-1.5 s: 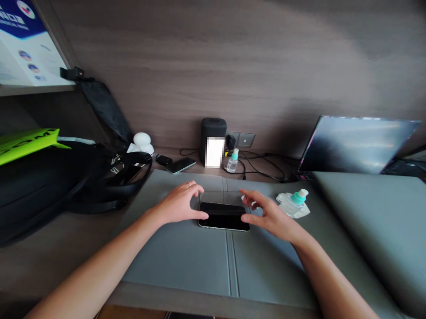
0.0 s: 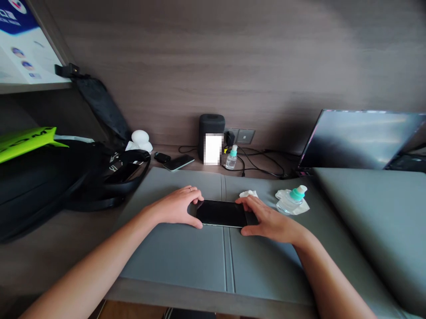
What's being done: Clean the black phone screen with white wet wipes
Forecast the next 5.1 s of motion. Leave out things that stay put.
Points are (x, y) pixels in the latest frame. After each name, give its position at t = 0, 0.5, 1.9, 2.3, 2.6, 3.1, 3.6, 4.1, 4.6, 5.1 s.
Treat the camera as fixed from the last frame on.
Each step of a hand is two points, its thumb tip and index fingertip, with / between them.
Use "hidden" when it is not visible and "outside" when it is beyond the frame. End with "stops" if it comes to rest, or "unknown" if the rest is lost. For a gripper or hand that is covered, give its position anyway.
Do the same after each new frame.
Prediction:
crumpled white wet wipe: (248, 194) (248, 194) (231, 212) (203, 209) (206, 209) (215, 211) (235, 209) (195, 208) (233, 208) (200, 205)
right hand: (242, 230)/(236, 205) (245, 226)/(236, 204) (237, 211)/(233, 216) (211, 207)/(208, 215) (214, 208)/(213, 216) (220, 210)/(217, 217) (241, 207)/(240, 215) (199, 208)/(198, 215) (238, 205)/(240, 215) (208, 204)/(205, 211)

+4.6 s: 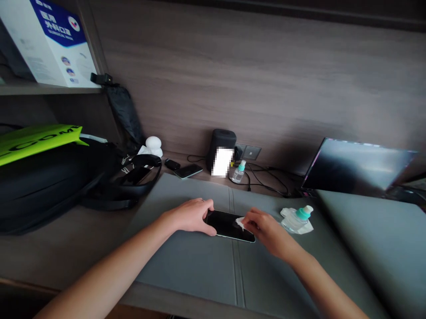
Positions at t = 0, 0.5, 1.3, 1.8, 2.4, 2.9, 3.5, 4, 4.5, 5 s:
crumpled white wet wipe: (240, 222) (210, 217) (219, 218) (217, 222) (212, 224) (211, 221) (211, 216) (217, 214) (223, 225) (223, 225)
left hand: (215, 235)/(212, 214) (212, 234)/(208, 217) (213, 234)/(209, 218) (213, 234)/(207, 218) (212, 233)/(207, 218) (213, 235)/(206, 218) (214, 235)/(208, 218) (214, 236)/(209, 217) (213, 233)/(209, 218) (218, 222)/(210, 217)
right hand: (245, 220)/(248, 230) (216, 216)/(214, 223) (225, 218)/(222, 225) (221, 219)/(218, 224) (213, 225)/(206, 225) (215, 219)/(213, 225) (214, 216)/(213, 222) (220, 215)/(219, 220) (240, 197)/(227, 205) (238, 198)/(229, 209)

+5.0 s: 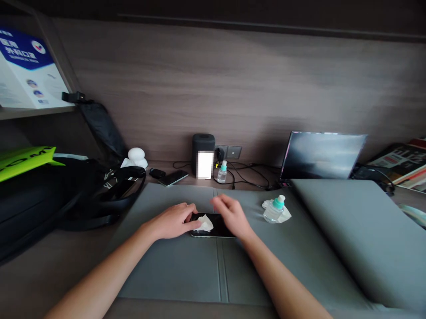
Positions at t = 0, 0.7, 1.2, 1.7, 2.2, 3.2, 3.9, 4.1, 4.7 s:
crumpled white wet wipe: (204, 223) (204, 223) (195, 222) (199, 218) (189, 222) (197, 227) (197, 222) (200, 223) (195, 222)
left hand: (201, 222)/(195, 219) (201, 223)/(197, 219) (193, 214)/(196, 218) (199, 234)/(196, 220) (197, 238)/(192, 221) stops
right hand: (215, 196)/(210, 207) (220, 212)/(194, 224) (197, 225)/(195, 228) (201, 222)/(195, 222) (194, 224)/(189, 228) (201, 224)/(197, 231) stops

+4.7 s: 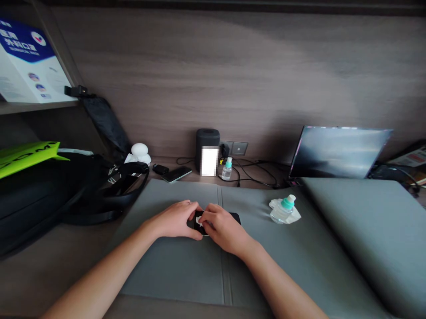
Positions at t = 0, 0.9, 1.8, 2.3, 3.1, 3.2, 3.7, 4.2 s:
crumpled white wet wipe: (199, 221) (201, 221) (197, 224) (202, 215) (225, 220) (227, 228) (213, 223) (216, 218)
right hand: (204, 222)/(200, 226) (205, 219)/(204, 227) (203, 226)/(203, 235) (207, 214)/(206, 223) (229, 218)/(229, 228) (231, 223)/(231, 234) (218, 219)/(217, 228) (220, 218)/(218, 227)

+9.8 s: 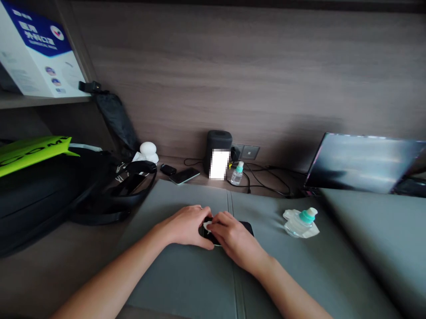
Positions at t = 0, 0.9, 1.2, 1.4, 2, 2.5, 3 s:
crumpled white wet wipe: (208, 227) (220, 228) (208, 229) (224, 231) (236, 229) (238, 235) (245, 229)
right hand: (215, 229)/(207, 232) (224, 227)/(218, 234) (217, 233)/(207, 235) (236, 232)/(223, 238) (239, 225)/(237, 230) (240, 243)/(228, 239) (249, 231)/(242, 235)

